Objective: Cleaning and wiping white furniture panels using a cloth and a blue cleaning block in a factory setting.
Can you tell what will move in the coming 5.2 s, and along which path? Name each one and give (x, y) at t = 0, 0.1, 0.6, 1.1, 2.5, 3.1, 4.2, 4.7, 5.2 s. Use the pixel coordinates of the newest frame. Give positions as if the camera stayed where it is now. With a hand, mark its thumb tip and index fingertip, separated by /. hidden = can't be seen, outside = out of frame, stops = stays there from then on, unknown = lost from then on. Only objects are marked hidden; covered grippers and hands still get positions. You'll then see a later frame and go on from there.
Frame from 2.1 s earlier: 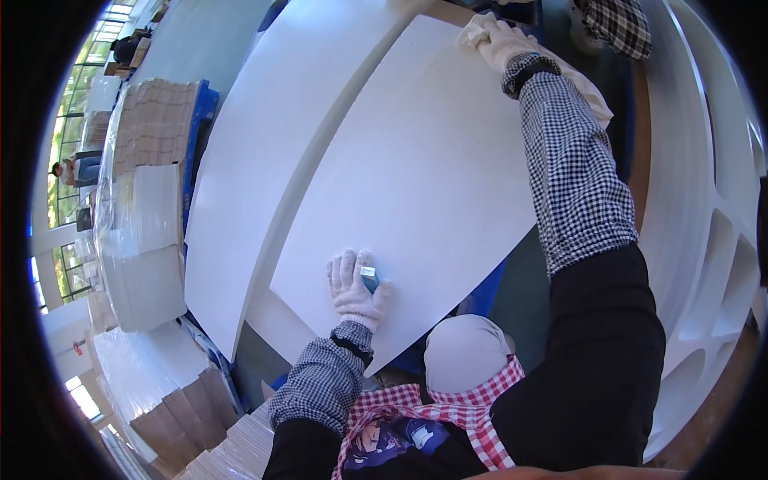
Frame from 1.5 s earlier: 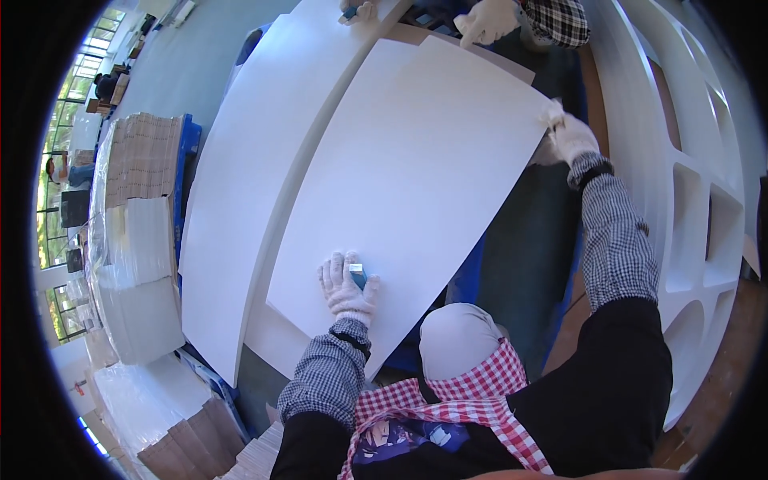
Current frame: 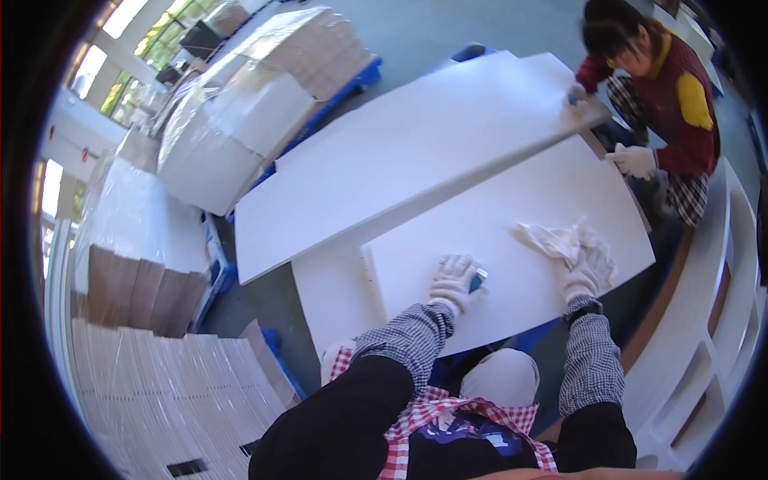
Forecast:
white cleaning cloth: (559, 241) (550, 236) (510, 224) (413, 233) (464, 258) (461, 263) (463, 262) stops
blue cleaning block: (478, 281) (468, 277) (385, 279) (319, 274) (360, 259) (364, 258) (363, 242) (361, 244) (365, 261)
left hand: (480, 292)/(471, 262) (477, 290)/(467, 262) (391, 282)/(396, 277) (320, 264)/(328, 259) (360, 265)/(357, 249) (366, 263)/(363, 250) (364, 247)/(360, 234) (363, 245)/(362, 236) (367, 261)/(368, 251)
right hand: (560, 259)/(581, 236) (554, 258)/(578, 236) (513, 234)/(526, 221) (423, 258)/(421, 238) (469, 273)/(474, 247) (467, 277)/(470, 249) (468, 279)/(471, 251) stops

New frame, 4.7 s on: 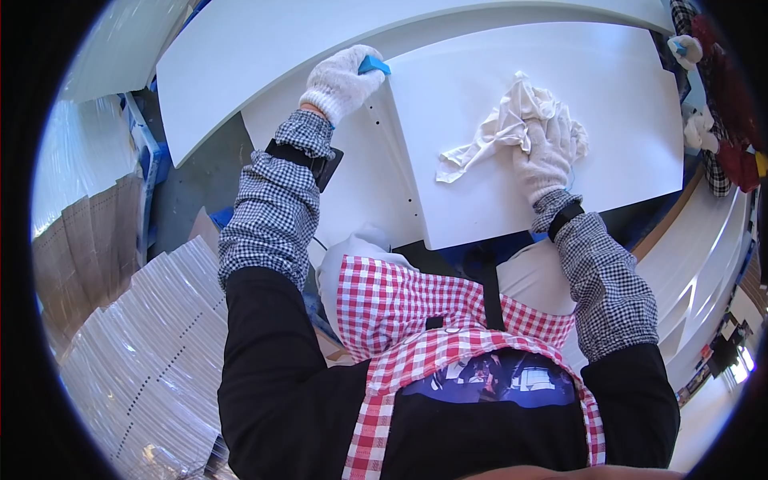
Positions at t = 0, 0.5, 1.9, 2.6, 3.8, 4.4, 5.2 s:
blue cleaning block: (374, 66) (380, 90) (362, 79) (372, 113) (460, 190) (516, 192) (514, 188)
left hand: (379, 68)/(374, 56) (385, 91)/(382, 77) (369, 88)/(363, 76) (376, 127)/(378, 115) (452, 200)/(459, 174) (508, 201)/(518, 179) (510, 196)/(519, 177)
right hand: (519, 138)/(529, 106) (518, 139)/(530, 108) (516, 136)/(527, 104) (516, 133)/(528, 104) (432, 192)/(409, 209) (448, 218)/(445, 210) (438, 213)/(455, 222)

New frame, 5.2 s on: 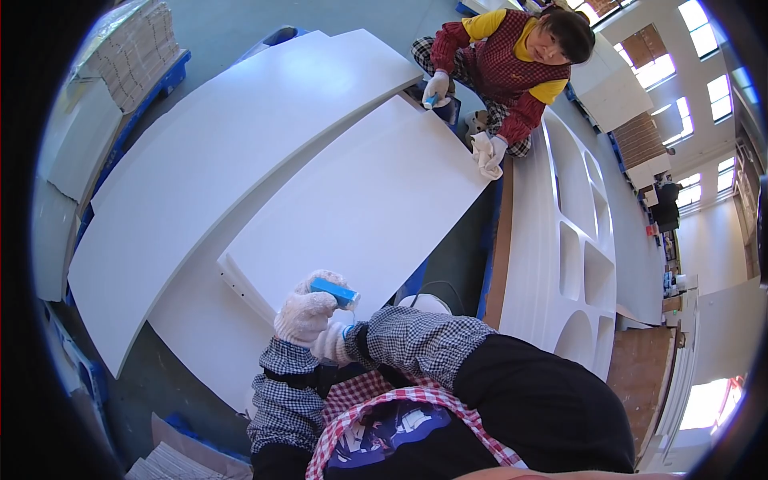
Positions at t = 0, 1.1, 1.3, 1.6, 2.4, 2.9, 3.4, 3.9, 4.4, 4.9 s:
white cleaning cloth: hidden (356, 297) (357, 293) (328, 345) (323, 340) (335, 327) (345, 302) (343, 311) (330, 329) (334, 323)
blue cleaning block: (335, 292) (336, 288) (337, 288) (332, 290) (332, 289) (346, 275) (338, 267) (343, 276) stops
short white furniture panel: (366, 206) (371, 204) (374, 204) (368, 205) (372, 203) (372, 201) (361, 199) (367, 200) (386, 191) (390, 188)
left hand: (332, 300)/(337, 282) (331, 297)/(334, 277) (332, 296)/(335, 278) (329, 299)/(332, 280) (327, 295)/(330, 277) (340, 276)/(347, 283) (335, 274)/(335, 260) (342, 289)/(343, 278) (331, 287)/(339, 268) (336, 286)/(341, 270)
right hand: (315, 341)/(330, 340) (329, 343)/(325, 341) (330, 344)/(325, 339) (325, 343)/(318, 338) (320, 307)/(311, 290) (329, 295)/(321, 287) (322, 287)/(310, 278) (326, 295)/(316, 281) (321, 292)/(316, 279) (320, 299)/(321, 292)

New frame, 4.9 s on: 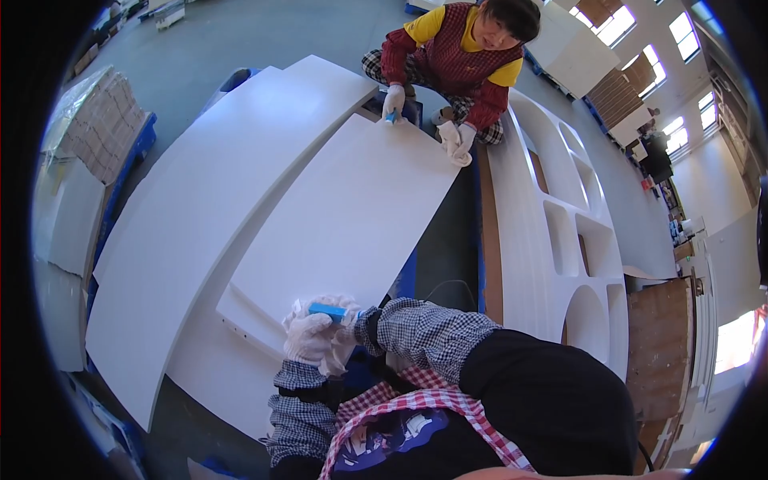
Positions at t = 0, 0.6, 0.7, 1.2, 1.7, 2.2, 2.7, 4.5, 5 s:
white cleaning cloth: (336, 350) (335, 355) (336, 356) (336, 355) (341, 355) (328, 363) (334, 359) (326, 275) (376, 251)
blue cleaning block: (328, 312) (328, 315) (325, 309) (322, 308) (328, 307) (314, 311) (323, 308) (289, 309) (238, 310)
short white furniture panel: (354, 216) (348, 218) (348, 218) (348, 217) (352, 219) (334, 219) (342, 218) (356, 219) (348, 221)
left hand: (325, 319)/(327, 302) (323, 324)/(326, 306) (322, 318)/(327, 301) (319, 316)/(322, 299) (324, 314)/(327, 296) (282, 338)/(284, 325) (306, 317)/(307, 307) (289, 315)/(292, 298) (240, 316)/(236, 301)
right hand: (318, 331)/(318, 324) (317, 319)/(314, 310) (325, 311)/(320, 302) (327, 318)/(323, 312) (332, 311)/(330, 303) (309, 320)/(308, 310) (313, 321)/(312, 312) (337, 283)/(333, 268) (383, 257)/(385, 242)

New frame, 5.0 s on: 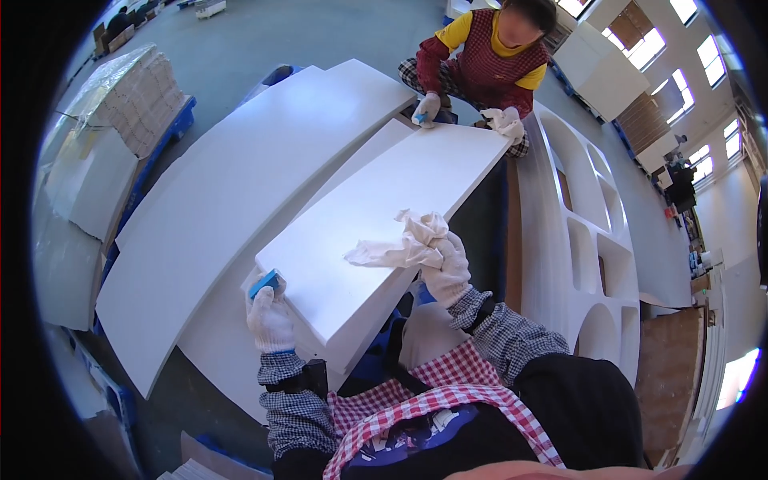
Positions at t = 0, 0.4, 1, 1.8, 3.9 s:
white cleaning cloth: (410, 242) (387, 204) (375, 230) (349, 268) (401, 241)
blue cleaning block: (264, 284) (234, 282) (224, 290) (221, 230) (270, 269)
short white furniture panel: (386, 210) (359, 241) (342, 225) (336, 218) (355, 223)
left hand: (265, 290)/(263, 275) (234, 296)/(234, 273) (220, 304)/(222, 278) (229, 239)/(222, 224) (261, 266)/(267, 264)
right hand: (416, 249)/(420, 235) (393, 224)/(398, 200) (378, 238)/(378, 228) (367, 274)/(367, 263) (411, 240)/(409, 231)

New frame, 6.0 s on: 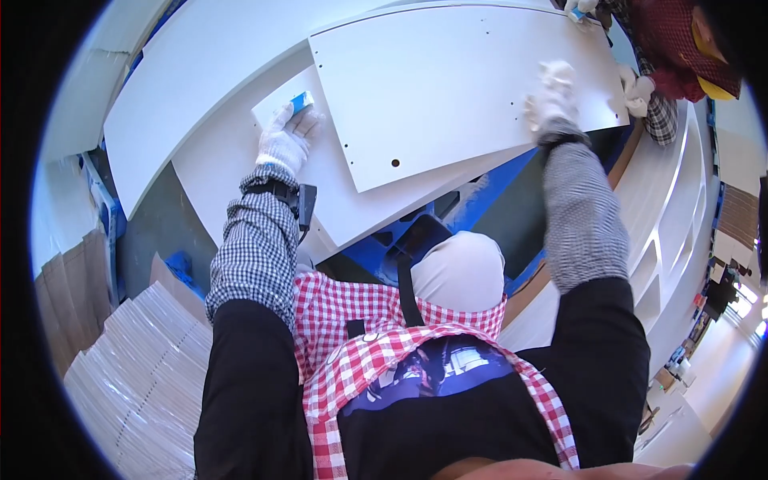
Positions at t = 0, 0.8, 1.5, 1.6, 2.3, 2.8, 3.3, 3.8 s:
white cleaning cloth: (552, 84) (597, 105) (573, 139) (571, 145) (567, 158) (452, 159) (374, 132) (482, 137)
blue cleaning block: (300, 103) (307, 98) (305, 104) (311, 102) stops
short white furniture panel: (456, 90) (513, 92) (544, 72) (562, 71) (616, 19) stops
left hand: (331, 81)/(338, 80) (293, 100)/(304, 99) (299, 102)/(307, 101) stops
right hand: (589, 87)/(601, 78) (599, 117)/(607, 116) (572, 149)/(573, 140) (562, 154)/(567, 137) (568, 172)/(571, 151) (478, 168)/(467, 147) (376, 172)/(367, 137) (497, 129)/(514, 100)

